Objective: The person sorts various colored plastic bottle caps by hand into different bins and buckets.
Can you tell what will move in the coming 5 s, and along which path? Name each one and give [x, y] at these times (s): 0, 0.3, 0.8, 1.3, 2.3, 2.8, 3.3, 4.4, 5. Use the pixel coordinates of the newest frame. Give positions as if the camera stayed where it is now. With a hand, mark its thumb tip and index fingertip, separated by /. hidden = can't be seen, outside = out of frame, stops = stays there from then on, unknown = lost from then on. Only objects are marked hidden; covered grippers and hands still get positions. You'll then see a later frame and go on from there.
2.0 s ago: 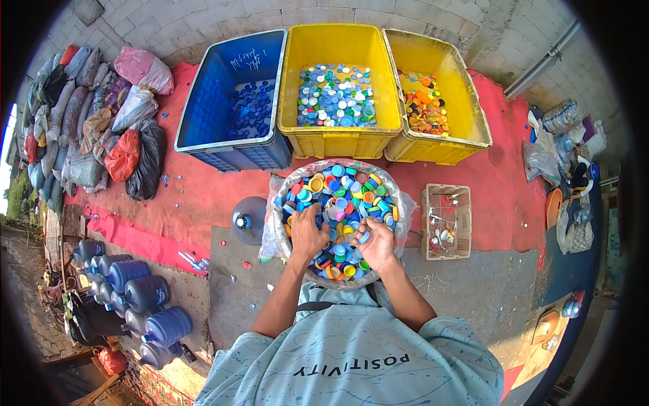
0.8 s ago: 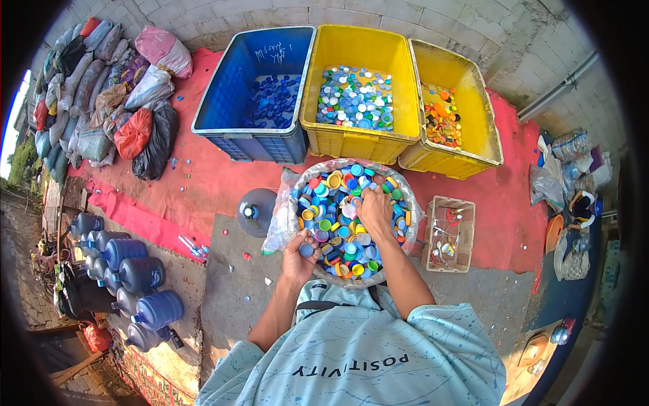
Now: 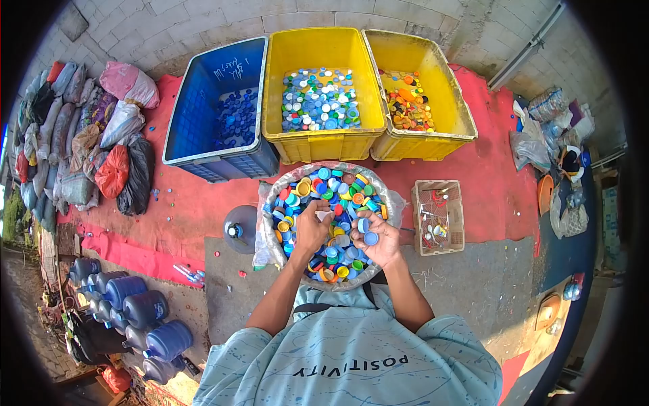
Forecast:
bunch of light blue bottle caps: hidden hidden hidden [302, 236] [318, 234] hidden hidden hidden hidden
left hand: [333, 215]/[325, 204] [340, 196]/[350, 178] [342, 199]/[343, 180] [297, 216]/[303, 218] [305, 221]/[318, 217] [271, 103]/[298, 114] [313, 229]/[309, 222] [355, 266]/[349, 241] [354, 256]/[344, 237]
right hand: [375, 228]/[361, 215] [381, 240]/[368, 226] [382, 232]/[374, 227] [345, 200]/[347, 190] [357, 216]/[350, 209] [386, 117]/[363, 117] [378, 232]/[382, 217] [364, 244]/[369, 228] [365, 241]/[370, 226]

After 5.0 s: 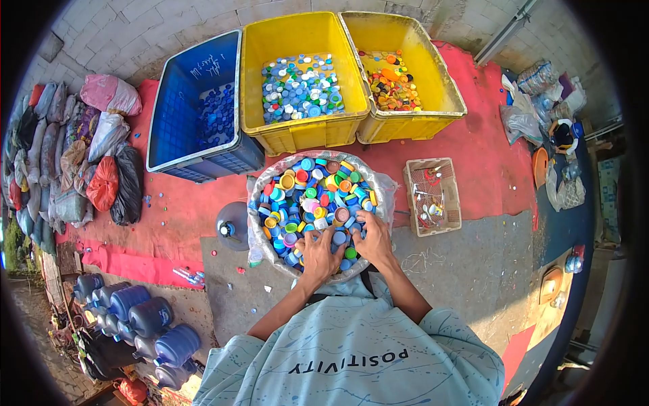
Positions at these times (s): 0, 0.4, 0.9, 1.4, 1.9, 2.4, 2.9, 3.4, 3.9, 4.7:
pair of blue bottle caps: hidden [300, 223] [305, 228] [310, 231] [295, 244] [310, 234] [312, 235] [315, 234] [289, 221] hidden
pair of pale blue bottle caps: hidden hidden [354, 224] [331, 238] [333, 233] [330, 237] [330, 238] [332, 240] [332, 229] [359, 221]
left hand: [345, 247]/[333, 228] [304, 224]/[304, 218] [309, 234]/[306, 221] [317, 237]/[312, 225] [296, 239]/[298, 231] [308, 234]/[311, 231] [303, 232]/[310, 232] [304, 229]/[314, 232] [286, 220]/[302, 223] [274, 236]/[262, 229]
right hand: [355, 231]/[359, 214] [345, 236]/[347, 216] [351, 233]/[350, 215] [319, 246]/[310, 218] [312, 245]/[312, 219] [310, 247]/[306, 223] [310, 248]/[306, 224] [312, 248]/[311, 223] [334, 222]/[323, 222] [372, 212]/[357, 208]

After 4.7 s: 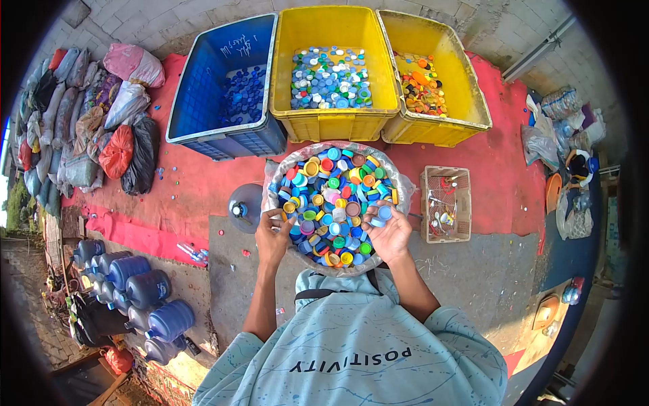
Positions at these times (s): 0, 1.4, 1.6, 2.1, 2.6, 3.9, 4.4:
pair of blue bottle caps: hidden [313, 206] [325, 136] hidden hidden hidden hidden
pair of pale blue bottle caps: [381, 216] [354, 208] [359, 141] hidden hidden hidden hidden
left hand: [292, 221]/[280, 212] [306, 193]/[321, 191] [308, 116]/[330, 126] [300, 155]/[305, 156] [321, 226]/[313, 216] [297, 215]/[280, 204] [294, 212]/[286, 207]
right hand: [395, 209]/[381, 203] [361, 206]/[351, 194] [373, 143]/[367, 135] [390, 178]/[390, 160] [376, 215]/[375, 208] [355, 219]/[360, 200] [359, 222]/[359, 217]

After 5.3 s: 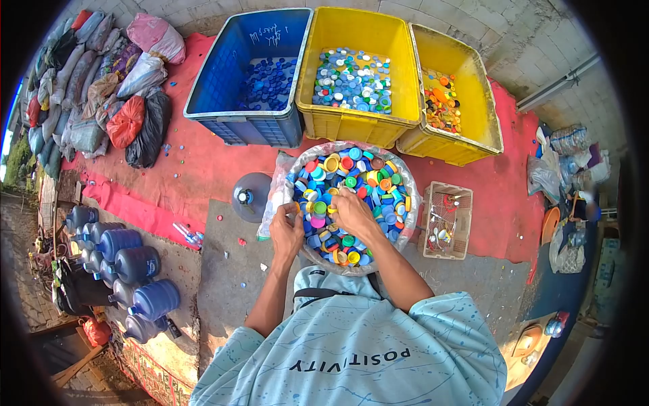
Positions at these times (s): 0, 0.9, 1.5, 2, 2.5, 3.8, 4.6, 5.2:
brown and yellow bottle caps: hidden [380, 216] [399, 234] [402, 235] [400, 222] hidden hidden hidden
golden yellow bottle caps: hidden [302, 209] hidden hidden [344, 202] hidden hidden hidden
left hand: [300, 215]/[294, 208] [307, 206]/[306, 202] [336, 200]/[328, 179] [337, 193]/[332, 182] [344, 187]/[351, 191] [344, 200]/[340, 195] [364, 200]/[361, 186] [344, 195]/[345, 189]
right hand: [336, 215]/[337, 208] [388, 211]/[378, 208] [408, 224]/[402, 229] [409, 224]/[403, 227] [412, 227]/[403, 208] unknown

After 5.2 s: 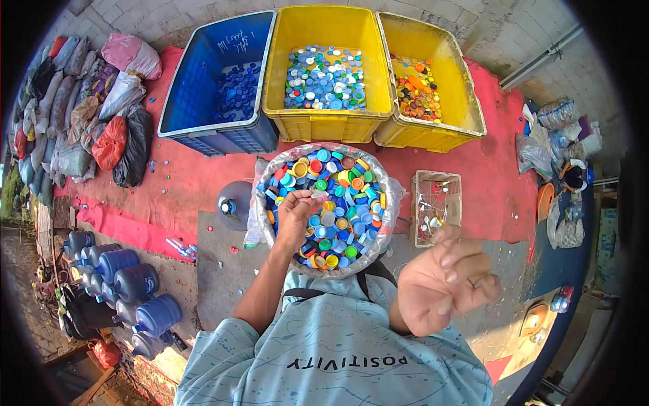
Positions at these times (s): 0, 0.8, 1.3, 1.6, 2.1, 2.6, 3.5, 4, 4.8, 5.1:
red and orange bottle caps: hidden hidden [320, 174] [329, 206] [337, 219] [336, 219] hidden hidden [346, 210] [352, 224]
bunch of red bottle caps: hidden hidden hidden hidden [281, 170] [281, 190] [281, 233] [270, 247] hidden hidden
left hand: [311, 201]/[312, 194] [272, 231]/[273, 224] [271, 199]/[263, 193] [278, 176]/[260, 169] [289, 172]/[276, 164] [292, 174]/[283, 170] [274, 220]/[280, 217] [264, 229]/[267, 239] [275, 177]/[281, 163] [274, 175]/[285, 158]
right hand: [442, 307]/[490, 279] [307, 169]/[329, 165] [312, 176]/[322, 174] [340, 202]/[330, 195] [342, 214]/[336, 208] [337, 215]/[332, 209] [322, 192]/[329, 186] [317, 168]/[317, 157] [359, 215]/[349, 201] [363, 231]/[355, 216]

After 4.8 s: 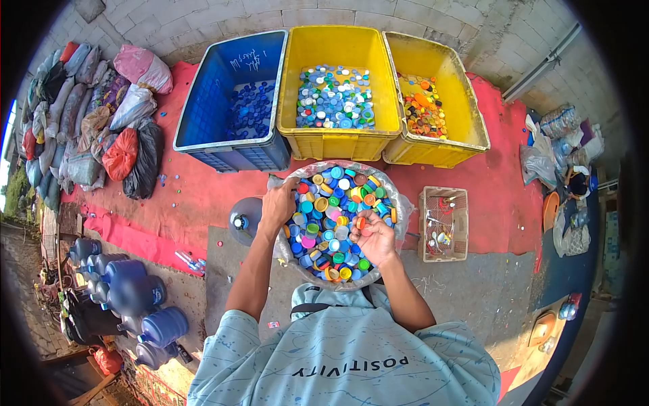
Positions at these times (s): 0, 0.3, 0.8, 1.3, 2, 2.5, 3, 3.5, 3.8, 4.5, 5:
red and orange bottle caps: [360, 223] [366, 237] [369, 237] [359, 234] [451, 113] hidden hidden hidden hidden hidden hidden
bunch of red bottle caps: hidden hidden hidden [294, 210] [439, 101] hidden hidden hidden hidden hidden hidden
clear and white bottle caps: hidden hidden hidden hidden hidden hidden hidden [346, 230] [362, 224] [375, 237] [357, 232]
left hand: [291, 193]/[298, 179] [290, 191]/[301, 175] [294, 194]/[300, 178] [288, 199]/[299, 192] [415, 91]/[419, 115] [301, 179]/[305, 194] [307, 231]/[310, 234] [304, 239]/[297, 235] [308, 240]/[296, 230] [309, 226]/[297, 213] [298, 206]/[299, 189]
right hand: [372, 228]/[363, 215] [375, 243]/[368, 230] [377, 242]/[371, 229] [370, 237]/[358, 220] [468, 142]/[457, 131] [406, 234]/[403, 236] [361, 233]/[352, 220] [352, 241]/[347, 225] [356, 231]/[363, 219] [381, 227]/[375, 225] [360, 214]/[355, 221]

